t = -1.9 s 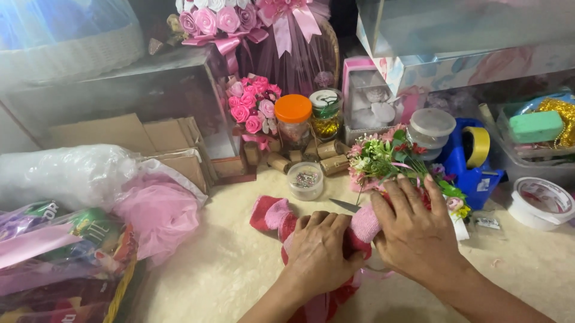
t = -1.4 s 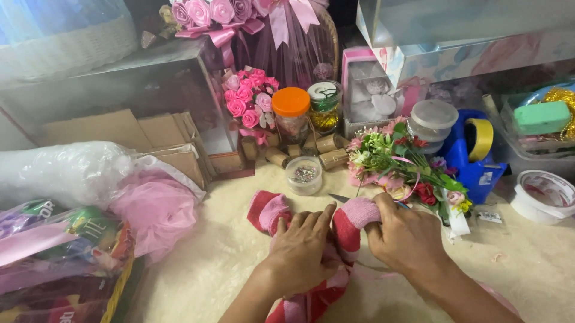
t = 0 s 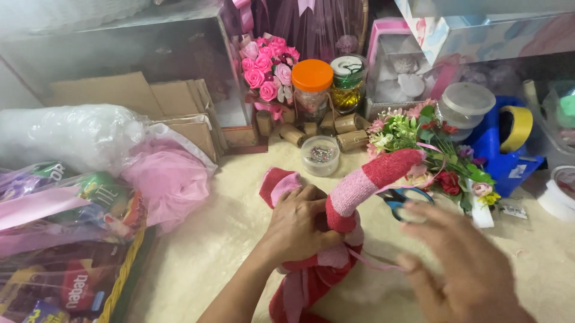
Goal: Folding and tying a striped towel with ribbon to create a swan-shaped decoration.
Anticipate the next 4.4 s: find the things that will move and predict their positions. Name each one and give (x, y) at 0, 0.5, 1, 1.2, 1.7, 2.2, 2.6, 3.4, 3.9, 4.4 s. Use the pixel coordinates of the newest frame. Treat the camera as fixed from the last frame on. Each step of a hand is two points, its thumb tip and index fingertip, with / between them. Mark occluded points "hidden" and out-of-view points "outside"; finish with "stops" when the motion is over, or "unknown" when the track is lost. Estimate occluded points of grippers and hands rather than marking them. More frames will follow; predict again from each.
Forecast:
red and pink striped towel: (334, 240) (335, 243) (334, 250) (332, 247) (322, 241) (318, 242) (312, 241) (312, 239) (312, 239) (324, 238)
left hand: (342, 236)/(340, 215) (346, 232)/(338, 216) (346, 233)/(341, 212) (344, 233)/(342, 208) (347, 257)/(332, 169) (349, 239)/(315, 158) outside/(290, 289) (304, 281)/(296, 294) outside/(282, 297) (339, 252)/(323, 197)

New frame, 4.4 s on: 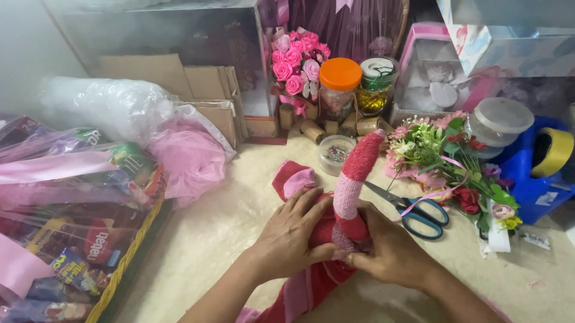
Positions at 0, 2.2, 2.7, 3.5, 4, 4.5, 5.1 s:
red and pink striped towel: (329, 235) (334, 243) (335, 244) (331, 253) (334, 253) (340, 258) (336, 261)
thin pink ribbon: (415, 204) hidden hidden (425, 221) stops
left hand: (341, 250)/(333, 195) (347, 222)/(332, 203) (349, 223)/(330, 209) (342, 243)/(342, 220) (331, 262)/(347, 225) (349, 286)/(311, 214) (341, 281)/(304, 215)

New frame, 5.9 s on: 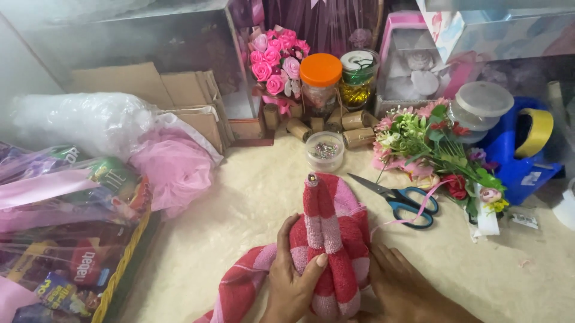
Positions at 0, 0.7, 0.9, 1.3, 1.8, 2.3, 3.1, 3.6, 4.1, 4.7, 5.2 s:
thin pink ribbon: (409, 218) (409, 218) (409, 218) (405, 219) (391, 240) (392, 227) (370, 222) (365, 211) (365, 204) (363, 219) hidden
left hand: (323, 254)/(297, 216) (346, 289)/(301, 212) (339, 287)/(299, 213) (340, 289)/(297, 214) (343, 290)/(301, 213) (340, 293)/(300, 213) (342, 295)/(298, 215) (340, 297)/(305, 212) (340, 296)/(310, 208) (339, 295)/(311, 210) (339, 303)/(314, 214)
right hand: (351, 317)/(357, 245) (343, 288)/(345, 232) (351, 289)/(344, 237) (382, 260)/(370, 232) (411, 244)/(394, 235) (393, 254)/(397, 255) (368, 244)/(353, 238) (354, 251)/(341, 237) (358, 256)/(342, 245) (359, 249)/(348, 244) (322, 236)/(295, 225)

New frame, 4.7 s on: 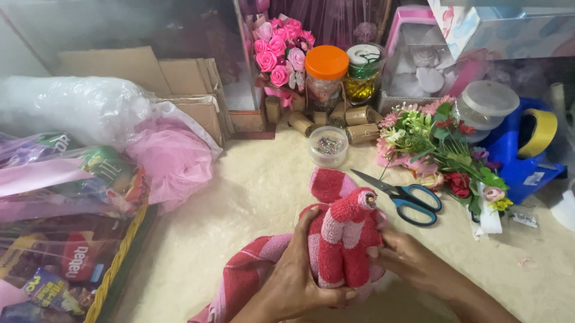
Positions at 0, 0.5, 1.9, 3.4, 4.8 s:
red and pink striped towel: (341, 247) (337, 259) (336, 253) (332, 256) (337, 255)
thin pink ribbon: (383, 217) hidden (315, 288) (267, 300) (304, 274)
left hand: (351, 295)/(321, 207) (352, 303)/(324, 211) (317, 252)/(317, 221) (202, 317)/(210, 306) (326, 244)/(331, 241)
right hand: (367, 248)/(354, 242) (334, 234)/(305, 222) (336, 268)/(315, 229) (338, 269)/(314, 242) (340, 277)/(315, 248)

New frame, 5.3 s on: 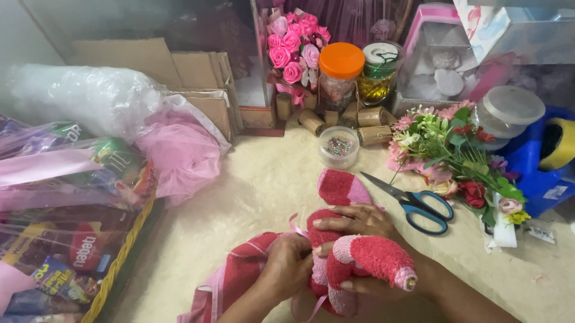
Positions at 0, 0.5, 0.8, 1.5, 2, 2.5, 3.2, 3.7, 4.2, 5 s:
red and pink striped towel: (338, 266) (338, 266) (336, 267) (335, 267) (335, 267) (337, 260) (346, 251) stops
thin pink ribbon: (298, 230) (303, 229) (303, 231) (299, 233) (290, 249) (300, 273) (296, 267) (296, 267) (296, 267) (395, 251)
left hand: (317, 254)/(318, 265) (321, 257)/(327, 254) (323, 246)/(320, 251) (320, 246)/(327, 245) (317, 270)/(330, 246) (358, 299)/(358, 265) (366, 300)/(370, 270) (363, 300)/(365, 269) (359, 291)/(350, 270) (358, 300)/(358, 247)
right hand: (339, 285)/(315, 253) (339, 287)/(317, 253) (339, 286)/(316, 253) (339, 289)/(315, 253) (340, 289)/(315, 251) (334, 283)/(316, 243) (387, 240)/(368, 243) (389, 248)/(368, 243) (384, 261)/(361, 230) (443, 246)/(394, 249)

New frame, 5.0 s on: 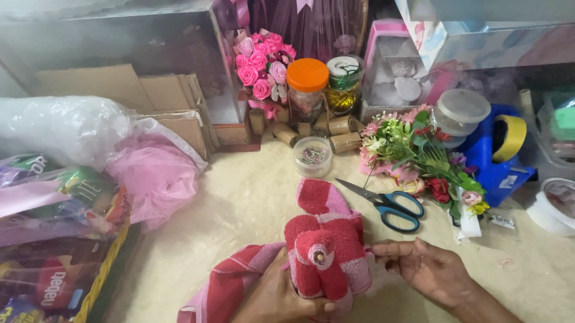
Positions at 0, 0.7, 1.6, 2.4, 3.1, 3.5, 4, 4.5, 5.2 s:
red and pink striped towel: (323, 256) (322, 257) (319, 254) (322, 260) (325, 259) (324, 253) (329, 252) (327, 243) (326, 248)
thin pink ribbon: (368, 251) (369, 248) hidden (287, 269) (284, 291) (316, 274) (364, 248) (365, 249) (371, 267)
left hand: (337, 303)/(334, 251) (339, 303)/(340, 248) (326, 310)/(328, 265) (277, 282)/(283, 262) (276, 317)/(276, 310) outside/(340, 314) (348, 313)/(363, 296) (344, 300)/(363, 282) (347, 301)/(371, 292)
right hand: (417, 241)/(374, 250) (371, 248)/(370, 254) (334, 296)/(341, 236) (335, 283)/(352, 265) (338, 278)/(350, 252) (339, 278)/(354, 261) (367, 242)/(358, 231) (364, 253)/(394, 265) (378, 272)/(390, 286)

